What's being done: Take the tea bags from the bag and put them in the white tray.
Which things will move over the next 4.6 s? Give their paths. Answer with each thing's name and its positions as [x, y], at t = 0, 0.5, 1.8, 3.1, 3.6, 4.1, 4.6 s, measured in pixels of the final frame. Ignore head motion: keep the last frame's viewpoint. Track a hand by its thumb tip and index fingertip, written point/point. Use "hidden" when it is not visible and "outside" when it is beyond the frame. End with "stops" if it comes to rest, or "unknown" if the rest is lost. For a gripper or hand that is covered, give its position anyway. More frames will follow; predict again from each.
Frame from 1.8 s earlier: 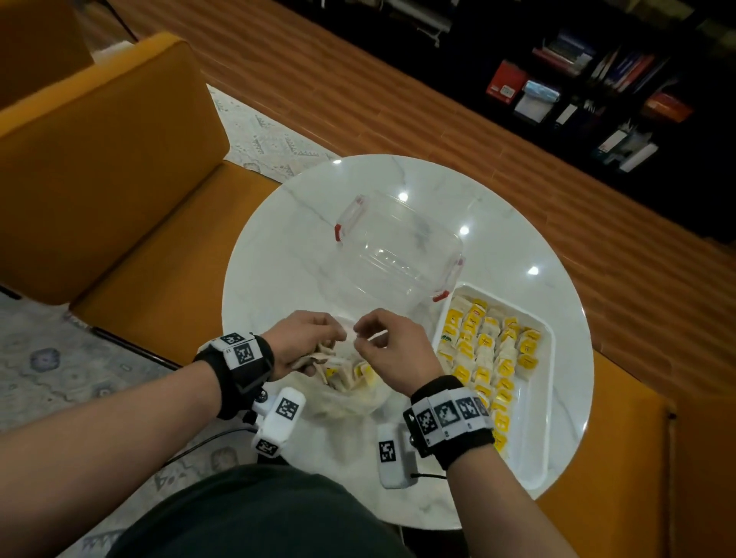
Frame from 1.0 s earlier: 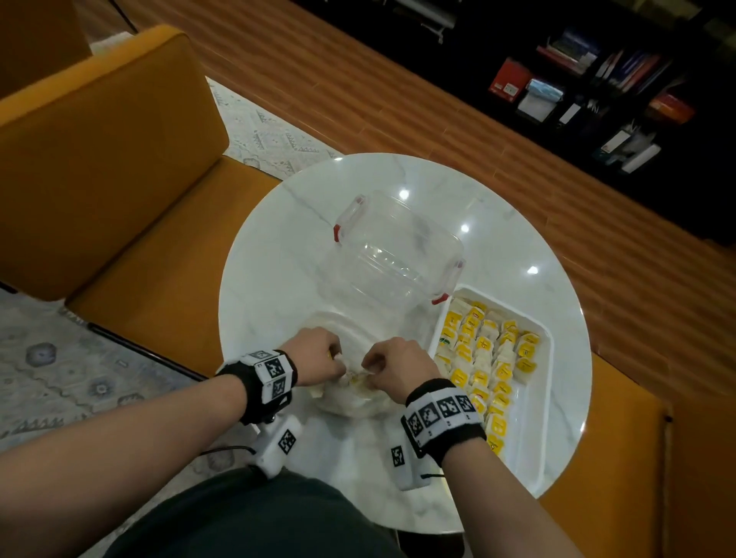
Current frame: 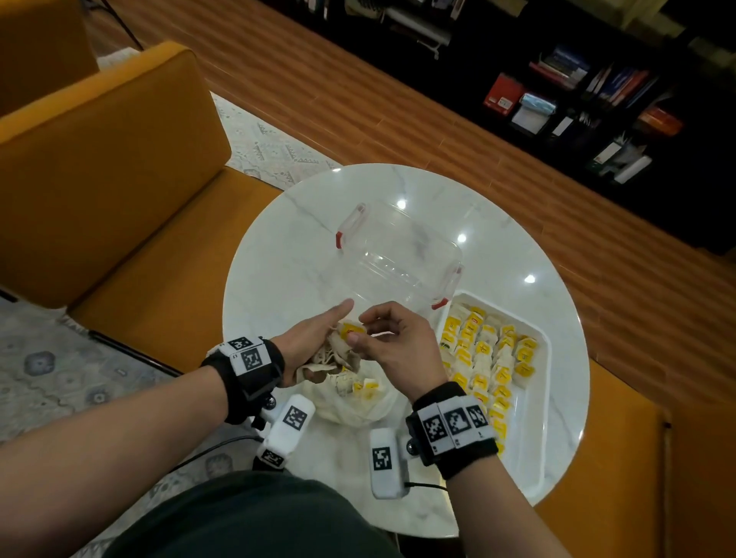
bunch of tea bags: [325, 360] [304, 343] [355, 364] [510, 419] [500, 411] [465, 404] [458, 402]
tea bag with yellow tag: [350, 333] [322, 322] hidden hidden hidden hidden hidden
tea bag with yellow tag: hidden hidden [398, 329] [573, 365] [565, 360] [517, 378] [516, 383]
left hand: [355, 303]/[361, 349] [328, 297]/[329, 326] [385, 327]/[392, 343] [572, 394]/[557, 382] [521, 394]/[534, 385] [487, 387]/[495, 379] [487, 379]/[484, 377]
right hand: [349, 337]/[362, 323] [361, 363]/[345, 362] [409, 343]/[414, 327] [599, 378]/[606, 357] [590, 362]/[594, 361] [536, 377]/[529, 377] [537, 371]/[535, 365]

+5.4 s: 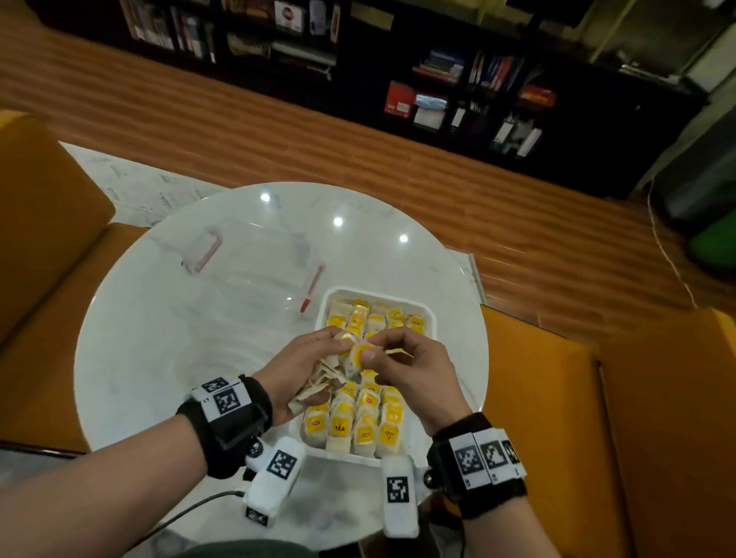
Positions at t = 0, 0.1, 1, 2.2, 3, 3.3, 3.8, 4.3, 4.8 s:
bunch of tea bags: [322, 377] [328, 378] [325, 370] [305, 363] [315, 380] [313, 377] [311, 366] [304, 365] [303, 370]
tea bag with yellow tag: [360, 356] [367, 353] [420, 345] hidden hidden hidden hidden hidden hidden
tea bag with yellow tag: hidden hidden [343, 344] [337, 342] [416, 339] [415, 392] [417, 367] [415, 367] [413, 376]
left hand: [351, 344]/[358, 348] [351, 349]/[366, 345] [339, 355]/[354, 340] [349, 351]/[332, 338] [332, 363]/[344, 351] [332, 359]/[335, 354] [326, 349]/[328, 346] [321, 347]/[325, 344] [320, 351]/[322, 348]
right hand: [364, 354]/[371, 347] [373, 350]/[382, 348] [425, 339]/[431, 341] [346, 330]/[341, 335] [424, 337]/[420, 332] [419, 386]/[414, 386] [431, 359]/[428, 356] [427, 361]/[418, 360] [417, 372]/[419, 369]

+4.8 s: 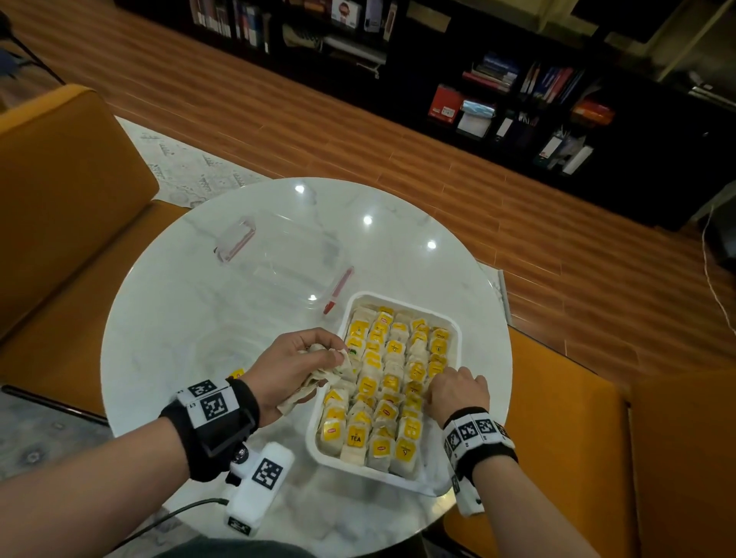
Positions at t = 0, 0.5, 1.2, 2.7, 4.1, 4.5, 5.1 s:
bunch of tea bags: [321, 376] [338, 381] [363, 386] [365, 417] [351, 404] [350, 416] [360, 438]
tea bag with yellow tag: hidden [363, 362] [406, 369] [450, 407] hidden hidden hidden
tea bag with yellow tag: hidden hidden hidden hidden hidden [371, 408] [421, 402]
left hand: [340, 360]/[342, 357] [367, 359]/[365, 355] [382, 366]/[396, 364] [384, 402]/[395, 395] [368, 388]/[374, 378] [381, 387]/[388, 391] [413, 410]/[414, 411]
right hand: [434, 391]/[436, 388] [369, 375]/[373, 347] [409, 377]/[414, 374] [455, 400]/[454, 400] [408, 402]/[403, 386] [385, 414]/[381, 406] [437, 402]/[432, 391]

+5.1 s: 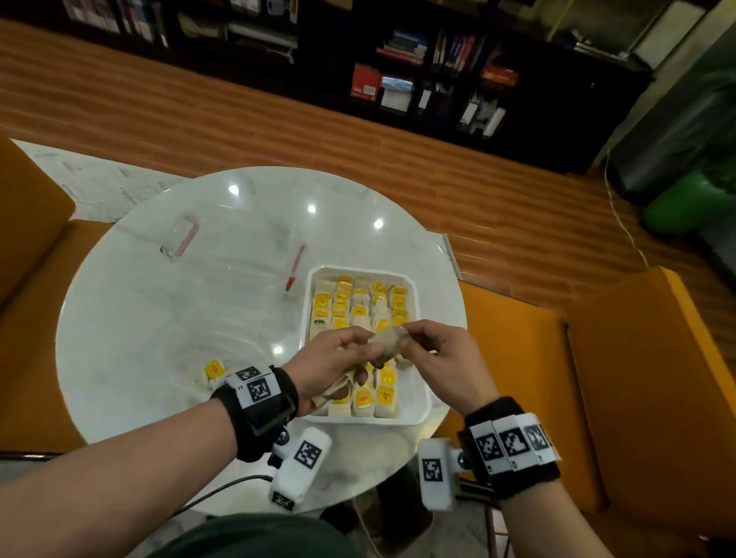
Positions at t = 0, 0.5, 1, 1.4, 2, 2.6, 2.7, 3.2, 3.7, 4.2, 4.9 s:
bunch of tea bags: [340, 383] [353, 375] [339, 366] [312, 367] [313, 364] [307, 366] [314, 368] [340, 376] [345, 378] [327, 380] [304, 364]
tea bag with yellow tag: [388, 341] [397, 353] [408, 347] [401, 359] [402, 356] hidden hidden hidden hidden [407, 361] hidden
tea bag with yellow tag: hidden hidden hidden hidden hidden [322, 342] [334, 341] [372, 340] [375, 355] [416, 332] [403, 356]
left hand: [382, 347]/[383, 350] [384, 343]/[392, 358] [352, 346]/[371, 342] [331, 344]/[343, 335] [331, 344]/[343, 328] [323, 342]/[339, 329] [334, 335]/[347, 328] [373, 329]/[378, 338] [372, 341]/[381, 352] [336, 367]/[357, 356] [311, 352]/[330, 341]
right hand: [401, 337]/[396, 329] [410, 354]/[398, 341] [419, 339]/[413, 343] [416, 350]/[408, 357] [405, 346]/[405, 342] [374, 342]/[372, 332] [357, 350]/[353, 330] [384, 336]/[375, 322] [389, 367]/[373, 349] [428, 329]/[423, 325] [409, 347]/[407, 347]

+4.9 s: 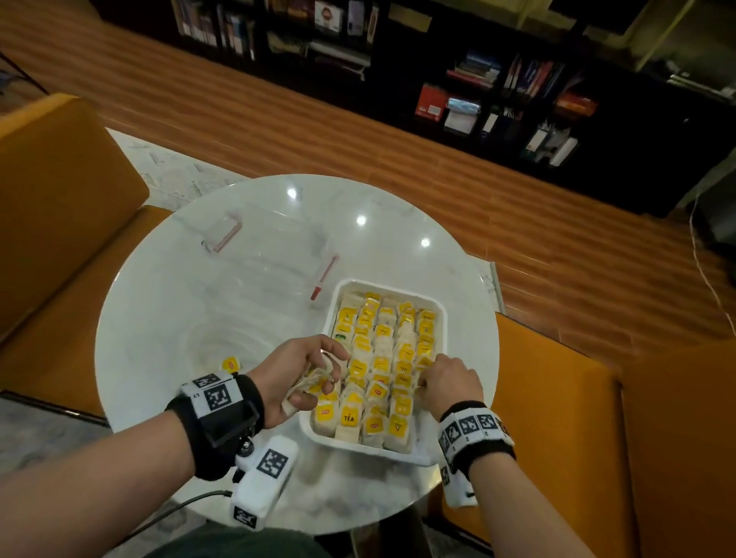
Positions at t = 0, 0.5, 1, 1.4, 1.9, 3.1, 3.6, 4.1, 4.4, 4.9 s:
bunch of tea bags: [312, 380] [301, 375] [299, 372] [321, 371] [347, 393] [402, 377] [411, 402] [377, 407] [345, 392] [329, 384]
tea bag with yellow tag: hidden hidden hidden hidden [363, 391] [448, 379] [438, 389] [431, 398] [422, 393] [420, 393]
left hand: [321, 369]/[343, 360] [315, 353]/[335, 348] [317, 343]/[334, 344] [338, 321]/[352, 347] [382, 341]/[387, 369] [437, 395]/[436, 368] [446, 401]/[439, 413] [383, 394]/[402, 381] [354, 372]/[374, 366] [327, 377]/[353, 363]
right hand: [429, 379]/[428, 379] [424, 396]/[422, 394] [434, 375]/[428, 373] [344, 376]/[338, 350] [366, 387]/[368, 388] [462, 367]/[467, 354] [458, 379]/[465, 344] [442, 390]/[437, 391] [426, 397]/[423, 398] [431, 387]/[430, 387]

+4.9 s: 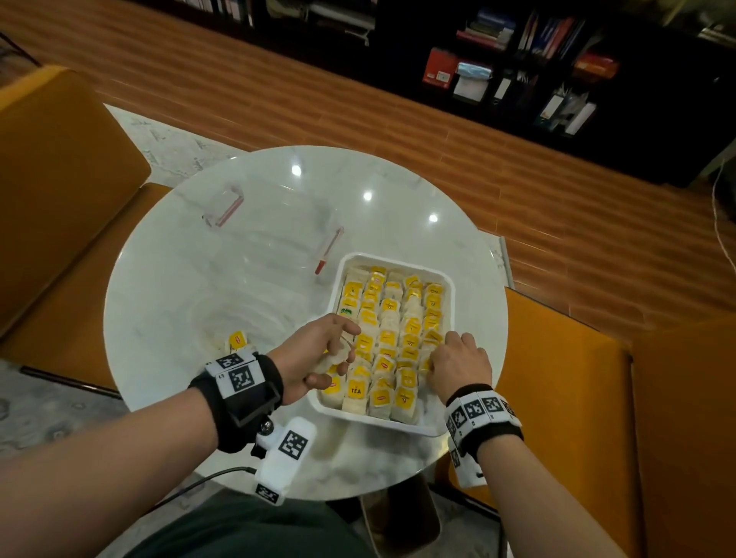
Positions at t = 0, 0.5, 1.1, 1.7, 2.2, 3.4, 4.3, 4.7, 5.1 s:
bunch of tea bags: [335, 357] [358, 364] [388, 373] [397, 375] [403, 353] hidden hidden hidden hidden
tea bag with yellow tag: [427, 366] [430, 375] [437, 393] [437, 393] [437, 393] hidden hidden hidden hidden
tea bag with yellow tag: hidden [368, 357] [425, 344] [428, 352] [440, 348] [429, 378] hidden hidden [440, 399]
tea bag with yellow tag: hidden hidden hidden hidden hidden [369, 335] [406, 360] [415, 366] [429, 357]
left hand: [332, 350]/[358, 336] [372, 301]/[392, 341] [426, 348]/[422, 350] [422, 342]/[429, 362] [438, 354]/[435, 356] [370, 351]/[383, 323] [418, 370]/[422, 319] [427, 376]/[423, 331] [441, 363]/[439, 357]
right hand: [438, 360]/[437, 360] [371, 380]/[366, 342] [436, 347]/[439, 340] [444, 370]/[435, 327] [453, 352]/[452, 340] [440, 382]/[433, 383] [412, 354]/[403, 335] [423, 364]/[419, 361] [437, 361]/[442, 331]

